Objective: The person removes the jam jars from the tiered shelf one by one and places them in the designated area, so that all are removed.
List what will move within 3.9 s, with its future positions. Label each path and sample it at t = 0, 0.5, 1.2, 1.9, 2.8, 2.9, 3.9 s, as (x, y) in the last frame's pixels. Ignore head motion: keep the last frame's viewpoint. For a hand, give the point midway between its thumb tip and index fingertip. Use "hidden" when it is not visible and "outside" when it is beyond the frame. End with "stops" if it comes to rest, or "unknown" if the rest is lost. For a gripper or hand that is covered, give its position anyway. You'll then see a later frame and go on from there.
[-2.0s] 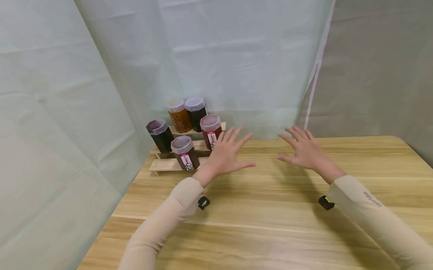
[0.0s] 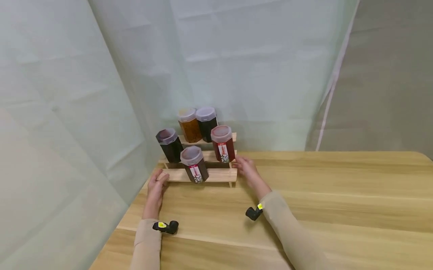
right hand: (228, 156) (227, 157) (229, 157) (229, 158) (232, 153) (234, 151) (212, 107)

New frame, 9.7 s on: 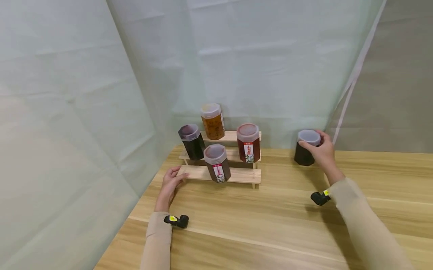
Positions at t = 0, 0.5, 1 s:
right hand: (303, 136) (312, 114) (276, 105)

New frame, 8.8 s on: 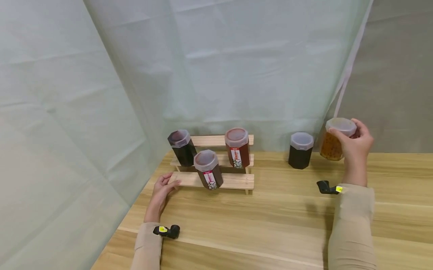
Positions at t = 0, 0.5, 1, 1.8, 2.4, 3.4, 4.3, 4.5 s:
orange jam jar: (336, 140) (330, 149) stops
right hand: (333, 124) (325, 137) (325, 136) (310, 119) (262, 129) (232, 138) (236, 139) (238, 138)

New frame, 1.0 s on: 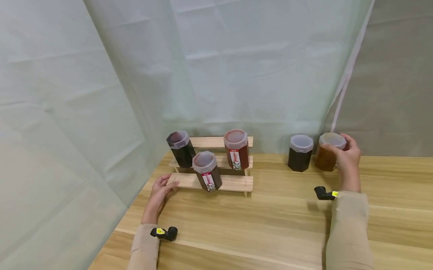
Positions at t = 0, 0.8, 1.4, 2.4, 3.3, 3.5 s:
right hand: (325, 138) (310, 121) (261, 130) (231, 140) (235, 140) (237, 139)

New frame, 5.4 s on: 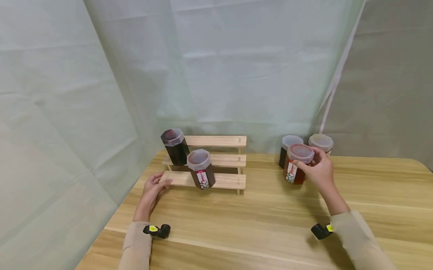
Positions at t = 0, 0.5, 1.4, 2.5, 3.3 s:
right hand: (296, 156) (295, 160) (296, 155) (249, 146) (175, 123)

